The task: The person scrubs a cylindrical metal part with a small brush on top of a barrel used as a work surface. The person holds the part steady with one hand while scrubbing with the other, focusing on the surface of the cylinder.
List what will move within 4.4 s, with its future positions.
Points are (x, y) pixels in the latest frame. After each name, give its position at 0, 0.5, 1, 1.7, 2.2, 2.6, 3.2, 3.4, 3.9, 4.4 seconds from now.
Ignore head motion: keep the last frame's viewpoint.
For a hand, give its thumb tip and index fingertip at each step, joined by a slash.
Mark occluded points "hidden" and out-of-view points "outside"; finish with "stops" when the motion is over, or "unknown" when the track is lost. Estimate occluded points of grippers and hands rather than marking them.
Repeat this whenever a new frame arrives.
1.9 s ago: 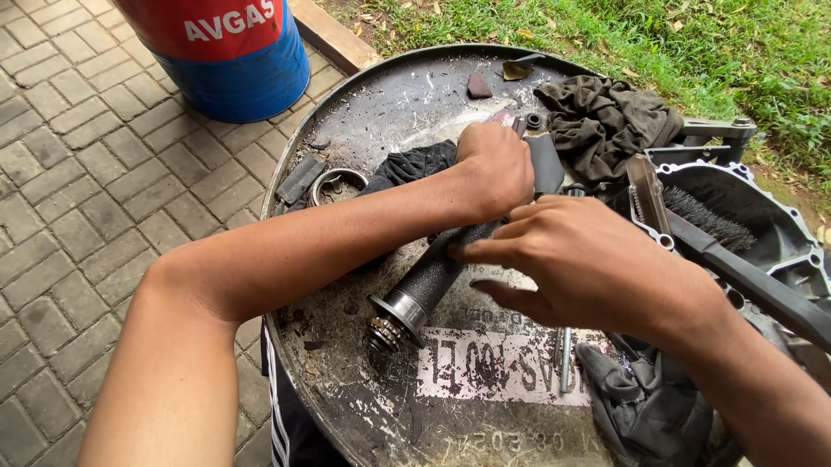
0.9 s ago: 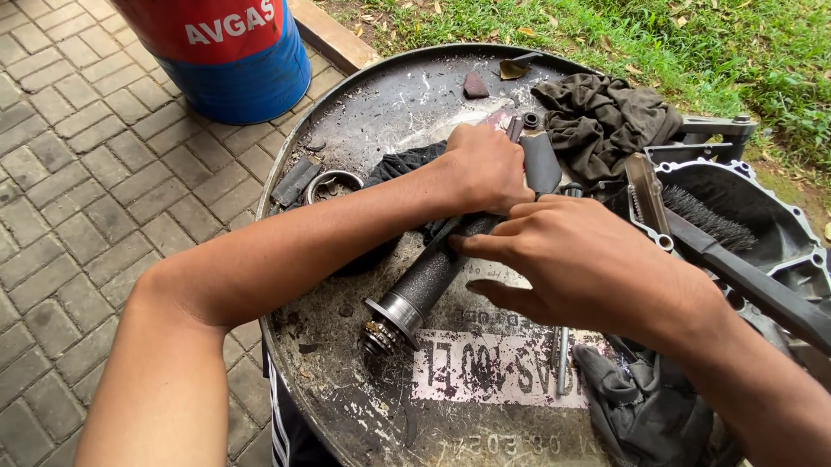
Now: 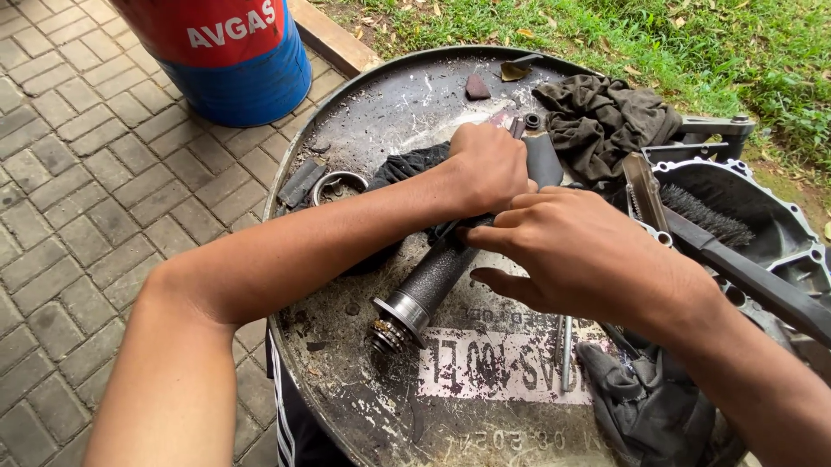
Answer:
small dark piece of sandpaper: (451, 232) (452, 229) (462, 227) (460, 230) (469, 227) (461, 231) (439, 247) (450, 234) (428, 269) (447, 238)
right hand: (485, 282)/(463, 239) (488, 311)/(467, 239) (494, 328)/(475, 238) (481, 325)/(469, 248) (486, 315)/(483, 241) (483, 322)/(467, 234) (479, 369)/(436, 264) (489, 325)/(464, 241) (473, 372)/(424, 288) (490, 328)/(457, 248)

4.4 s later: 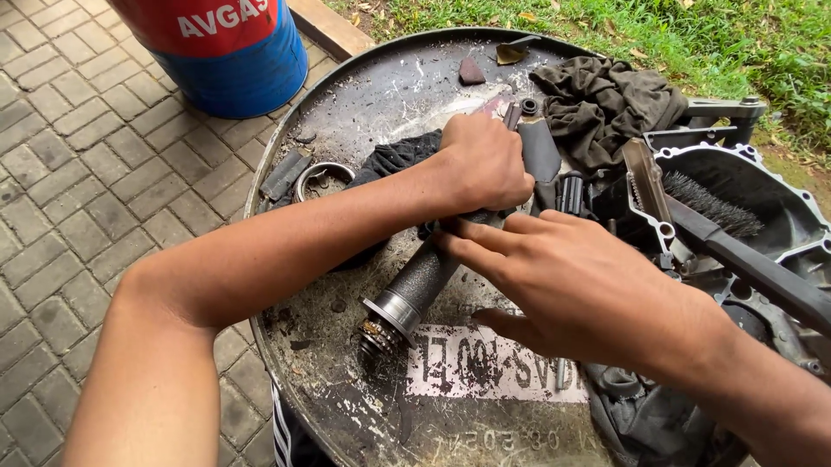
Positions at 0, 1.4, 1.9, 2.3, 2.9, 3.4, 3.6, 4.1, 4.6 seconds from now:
small dark piece of sandpaper: (434, 231) (436, 232) (412, 264) (423, 249) (407, 269) (431, 234) (421, 256) (441, 232) (408, 274)
right hand: (479, 325)/(443, 242) (469, 331)/(439, 243) (459, 377)/(406, 282) (460, 355)/(413, 263) (464, 383)/(404, 284) (474, 334)/(437, 248) (460, 360)/(411, 272) (475, 330)/(443, 242) (458, 382)/(397, 290)

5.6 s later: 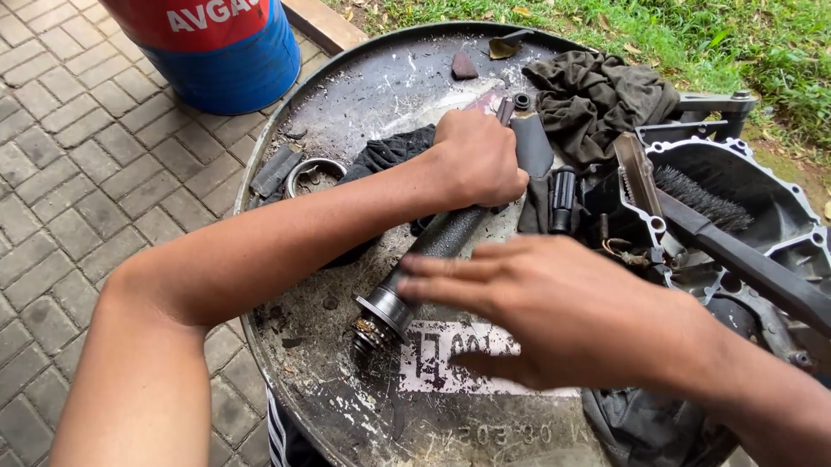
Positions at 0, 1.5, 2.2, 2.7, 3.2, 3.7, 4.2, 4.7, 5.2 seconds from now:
small dark piece of sandpaper: (401, 269) (398, 270) (399, 272) (430, 226) (400, 260) (431, 226) (399, 264) (425, 225) (400, 265)
right hand: (456, 369)/(392, 288) (452, 387)/(393, 287) (451, 379)/(390, 294) (465, 325)/(436, 237) (452, 375)/(390, 277) (472, 335)/(436, 234) (450, 376)/(391, 282) (472, 319)/(439, 238) (452, 376)/(393, 285)

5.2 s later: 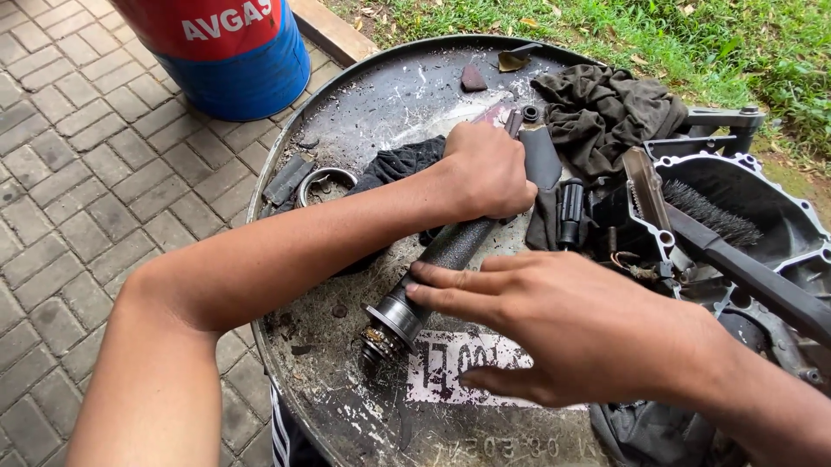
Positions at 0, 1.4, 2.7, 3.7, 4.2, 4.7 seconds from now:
dark metal shaft with flange and threaded end: (438, 265) (439, 265) (427, 255) stops
small dark piece of sandpaper: (410, 275) (423, 255) (440, 226) (439, 224) (432, 232) (443, 224)
right hand: (460, 386)/(403, 295) (463, 360)/(419, 269) (467, 338)/(441, 229) (477, 335)/(444, 233) (467, 354)/(427, 251) (473, 349)/(442, 233)

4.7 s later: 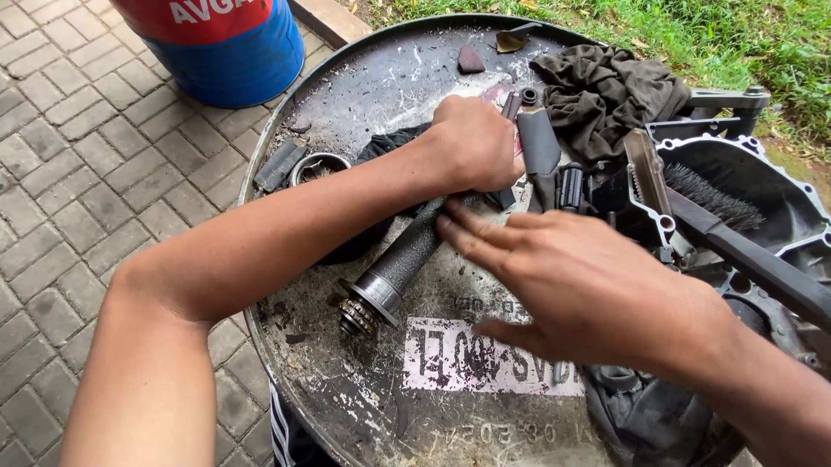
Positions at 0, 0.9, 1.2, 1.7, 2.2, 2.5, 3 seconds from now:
small dark piece of sandpaper: (439, 210) (440, 207) (440, 207) (450, 202) (451, 179) (456, 180) (459, 185)
left hand: (522, 156)/(485, 157) (520, 158)/(488, 157) (519, 155)/(487, 157) (528, 157)/(491, 151) (522, 135)/(484, 134) (522, 137)/(481, 142) (520, 152)/(478, 148)
right hand: (470, 337)/(438, 220) (472, 312)/(454, 213) (477, 317)/(453, 210) (480, 314)/(450, 203) (477, 302)/(456, 187) (486, 305)/(458, 190) (482, 304)/(462, 194)

